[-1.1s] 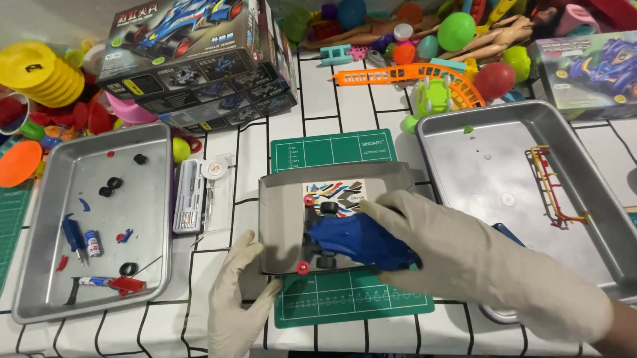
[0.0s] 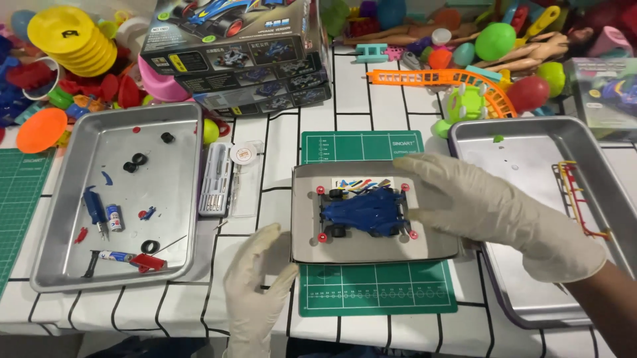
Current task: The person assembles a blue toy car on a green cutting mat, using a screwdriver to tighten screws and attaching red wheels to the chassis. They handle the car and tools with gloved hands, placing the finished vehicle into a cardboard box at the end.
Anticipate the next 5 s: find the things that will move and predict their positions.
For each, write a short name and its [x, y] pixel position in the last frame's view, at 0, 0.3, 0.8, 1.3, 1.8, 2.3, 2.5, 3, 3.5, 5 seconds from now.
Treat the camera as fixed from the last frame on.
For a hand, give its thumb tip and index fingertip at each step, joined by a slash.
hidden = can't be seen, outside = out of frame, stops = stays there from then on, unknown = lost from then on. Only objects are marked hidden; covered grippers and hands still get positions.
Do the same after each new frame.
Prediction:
blue toy car: [364, 213] [367, 215] [372, 213] [375, 209] [375, 209] [373, 210] [373, 211] [376, 215] [374, 204] [387, 215]
left hand: [300, 266]/[278, 232] [350, 262]/[339, 201] [352, 249]/[348, 193] [361, 230]/[359, 200] [355, 228]/[354, 200] [359, 229]/[358, 201] [360, 227]/[358, 202] [360, 257]/[341, 179] [331, 217]/[318, 174] [344, 232]/[329, 177]
right hand: [406, 216]/[399, 162] [402, 244]/[386, 180] [400, 243]/[385, 181] [406, 212]/[402, 192] [408, 216]/[402, 201] [409, 216]/[402, 203] [416, 209]/[404, 199] [398, 251]/[390, 174] [395, 223]/[390, 171] [419, 263]/[399, 172]

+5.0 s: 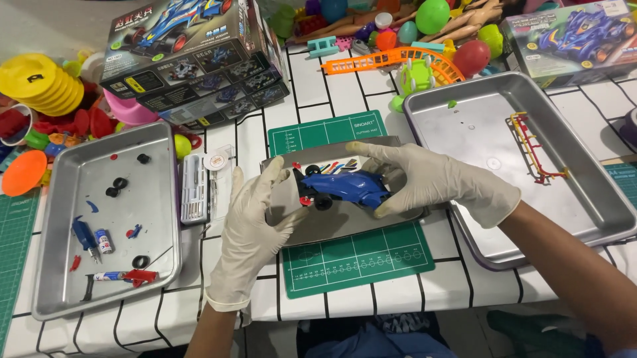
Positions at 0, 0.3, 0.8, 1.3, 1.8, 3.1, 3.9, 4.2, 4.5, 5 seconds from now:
blue toy car: [344, 187] [347, 195] [352, 200] [353, 196] [348, 191] [329, 193] stops
left hand: [308, 210]/[282, 161] [308, 202]/[302, 190] [307, 199]/[302, 192] [306, 192]/[300, 192] [303, 189]/[298, 187] [301, 253]/[282, 217] [286, 252]/[259, 212] [291, 259]/[260, 213] [292, 260]/[262, 216] [273, 265]/[262, 230]
right hand: [377, 224]/[350, 146] [381, 218]/[351, 150] [381, 194]/[351, 178] [373, 172]/[364, 206] [359, 184]/[355, 203] [392, 224]/[393, 171] [395, 245]/[428, 196] [399, 237]/[428, 196] [401, 237]/[424, 200] [406, 246]/[427, 208]

